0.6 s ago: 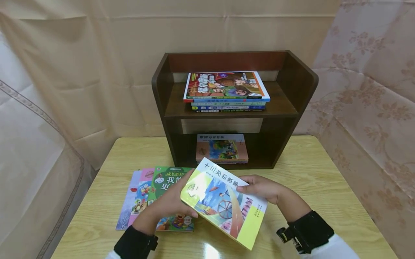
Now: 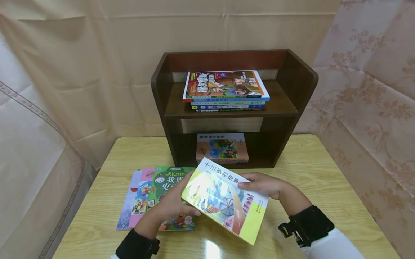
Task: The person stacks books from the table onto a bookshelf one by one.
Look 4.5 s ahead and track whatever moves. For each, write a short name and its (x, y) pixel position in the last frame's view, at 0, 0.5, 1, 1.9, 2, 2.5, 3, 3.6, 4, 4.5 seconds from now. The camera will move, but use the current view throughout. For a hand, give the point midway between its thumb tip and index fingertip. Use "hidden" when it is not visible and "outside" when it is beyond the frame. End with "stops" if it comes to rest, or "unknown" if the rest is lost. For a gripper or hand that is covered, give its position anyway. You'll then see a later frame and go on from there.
yellow and white book: (226, 199) (223, 193) (223, 181) (218, 170) (219, 169) (220, 165) (222, 162) (222, 155) (222, 150) (222, 147)
left hand: (199, 189) (196, 187) (197, 182) (195, 176) (196, 175) (202, 170) (207, 169) (208, 162) (207, 157) (208, 154)
right hand: (235, 183) (241, 176) (253, 162) (241, 176) (242, 177) (245, 174) (246, 171) (247, 165) (246, 159) unknown

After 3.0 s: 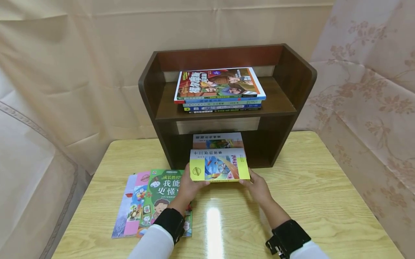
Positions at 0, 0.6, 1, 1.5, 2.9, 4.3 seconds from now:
yellow and white book: (219, 164) (219, 156) (219, 151) (219, 147) stops
left hand: (204, 171) (205, 164) (204, 158) (205, 155) (203, 154) (158, 199)
right hand: (244, 172) (245, 165) (244, 159) unknown

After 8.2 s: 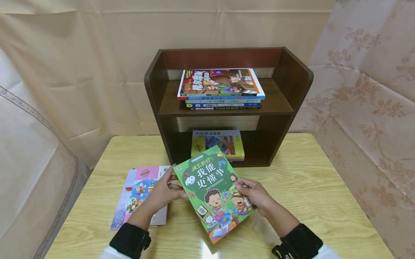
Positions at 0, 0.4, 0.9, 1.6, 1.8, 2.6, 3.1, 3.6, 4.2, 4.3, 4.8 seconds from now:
green cartoon book: (213, 193) (218, 196) (225, 199) (225, 199) (223, 197) (220, 177) (217, 166) (216, 159) (221, 138) (222, 132) (228, 111)
left hand: (184, 178) (183, 175) (194, 185) (194, 189) (193, 188) (190, 179) (187, 174) (184, 169) (185, 152) (185, 146) (193, 122)
right hand: (236, 182) (239, 181) (242, 179) (240, 178) (240, 176) (251, 152) (250, 155) (252, 166) (262, 152) (263, 147) (270, 123)

